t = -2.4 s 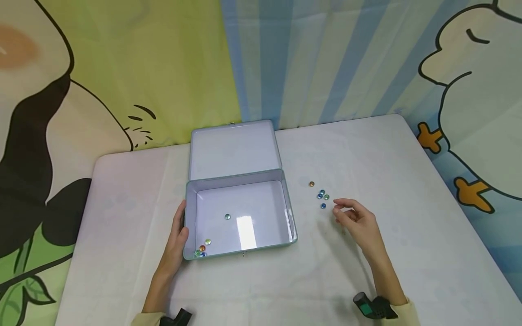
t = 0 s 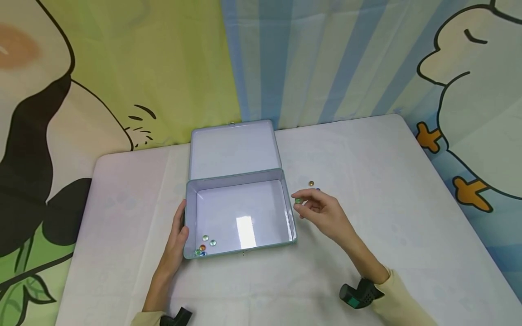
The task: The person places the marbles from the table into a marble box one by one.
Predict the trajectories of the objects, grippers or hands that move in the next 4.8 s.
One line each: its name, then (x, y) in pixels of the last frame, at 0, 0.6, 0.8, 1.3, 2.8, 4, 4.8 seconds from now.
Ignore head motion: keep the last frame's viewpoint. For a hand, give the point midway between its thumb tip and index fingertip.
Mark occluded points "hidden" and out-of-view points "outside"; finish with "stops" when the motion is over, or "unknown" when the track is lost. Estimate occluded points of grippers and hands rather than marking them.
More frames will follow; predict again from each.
green glass marble: (298, 200) (273, 202) (259, 205) (242, 201) (223, 251) stops
dark blue glass marble: (323, 205) (323, 205) (323, 205) (323, 205) (323, 205) (323, 204) (306, 204)
right hand: (292, 205) (266, 209) (254, 213) (240, 205) (246, 207) (321, 206) (303, 208)

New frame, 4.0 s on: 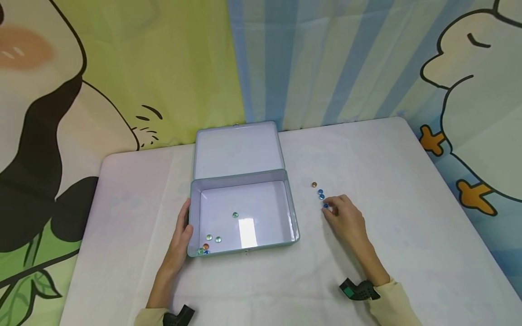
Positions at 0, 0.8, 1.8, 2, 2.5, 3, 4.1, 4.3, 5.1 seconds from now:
dark blue glass marble: (325, 206) (309, 205) (246, 209) (239, 205) (231, 194) (236, 202) (216, 249) stops
right hand: (323, 208) (306, 209) (241, 214) (234, 209) (227, 198) (231, 208) (332, 218) (332, 220) (322, 201)

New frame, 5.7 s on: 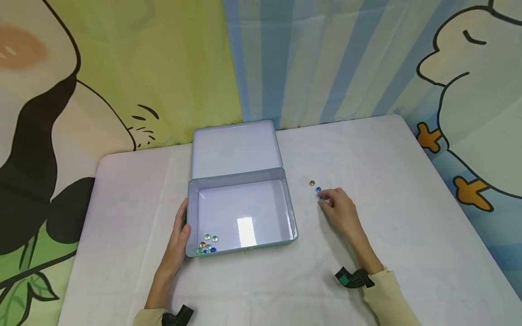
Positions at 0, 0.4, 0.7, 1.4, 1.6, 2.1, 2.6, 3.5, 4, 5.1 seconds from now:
light blue glass marble: (321, 197) (317, 200) (308, 202) (270, 200) (257, 202) (235, 200) (229, 205) (231, 211) (209, 231) (209, 231)
right hand: (318, 200) (314, 203) (305, 205) (266, 203) (252, 204) (228, 206) (226, 210) (225, 215) (282, 215) (320, 197)

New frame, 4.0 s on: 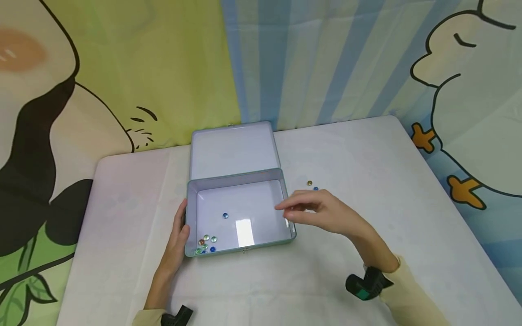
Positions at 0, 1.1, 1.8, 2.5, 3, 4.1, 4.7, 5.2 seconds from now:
light blue glass marble: (316, 188) (316, 188) (319, 192) (298, 201) (271, 201) (227, 202) (226, 205) (229, 205)
right hand: (279, 215) (317, 197) (316, 194) (295, 203) (269, 203) (223, 205) stops

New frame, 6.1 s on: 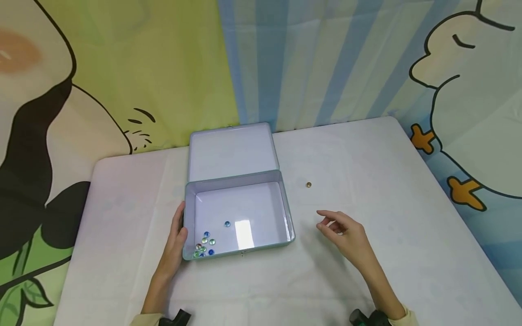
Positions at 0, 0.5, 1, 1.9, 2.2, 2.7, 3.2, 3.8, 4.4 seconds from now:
amber glass marble: (308, 185) (308, 185) (308, 185) (299, 187) (287, 192) (253, 200) (215, 200) (215, 207) (216, 208)
right hand: (316, 222) (310, 218) (304, 190) (294, 189) (281, 195) (247, 205) (211, 205) (212, 211) (211, 207)

